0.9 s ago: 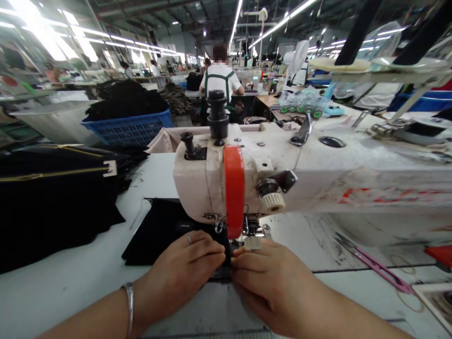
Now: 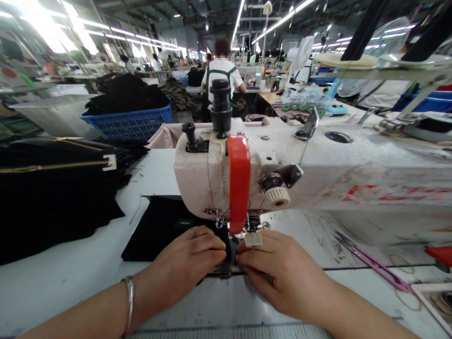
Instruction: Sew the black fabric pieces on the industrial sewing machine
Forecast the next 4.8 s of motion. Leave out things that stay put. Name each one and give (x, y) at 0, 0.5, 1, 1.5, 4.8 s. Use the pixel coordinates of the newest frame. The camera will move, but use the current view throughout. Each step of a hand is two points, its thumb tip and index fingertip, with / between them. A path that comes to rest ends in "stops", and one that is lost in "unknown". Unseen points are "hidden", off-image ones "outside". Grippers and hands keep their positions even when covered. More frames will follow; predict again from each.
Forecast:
black fabric piece with zipper: (180, 228) (178, 220) (170, 229) (162, 238) (191, 257)
right hand: (249, 267)/(235, 271) (246, 269)/(221, 261) (238, 261)/(224, 254) (239, 263)/(226, 260) unknown

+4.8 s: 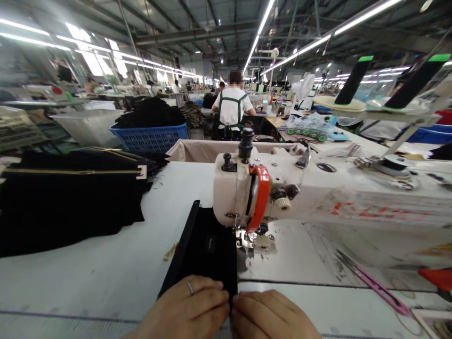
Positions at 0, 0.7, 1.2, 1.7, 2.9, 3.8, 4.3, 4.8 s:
black fabric piece with zipper: (205, 259) (206, 221) (205, 203) (201, 208) (195, 265) (194, 258) (192, 255) (195, 226)
left hand: (223, 316)/(234, 312) (226, 256)/(233, 256) (227, 234)/(235, 235) (222, 234)/(232, 239) (234, 310)/(231, 294) (216, 288)/(229, 276) (230, 289)/(237, 276) (228, 260)/(237, 249)

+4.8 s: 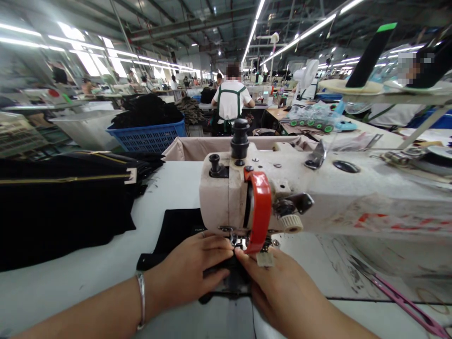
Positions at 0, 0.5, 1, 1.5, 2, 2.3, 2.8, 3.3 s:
black fabric piece with zipper: (191, 234) (191, 213) (191, 230) (194, 224) (194, 219) stops
left hand: (227, 271)/(238, 259) (218, 256)/(226, 252) (228, 261)/(236, 262) (229, 252)/(236, 255) (228, 244)/(238, 250) (228, 243)/(237, 249) (226, 246)/(235, 249) (227, 251)/(232, 254)
right hand: (258, 281)/(237, 268) (258, 257)/(260, 266) (249, 271)/(237, 266) (252, 261)/(239, 262) (250, 256)/(239, 254) (249, 255)/(239, 255) (248, 255)/(238, 255) (248, 261)/(234, 253)

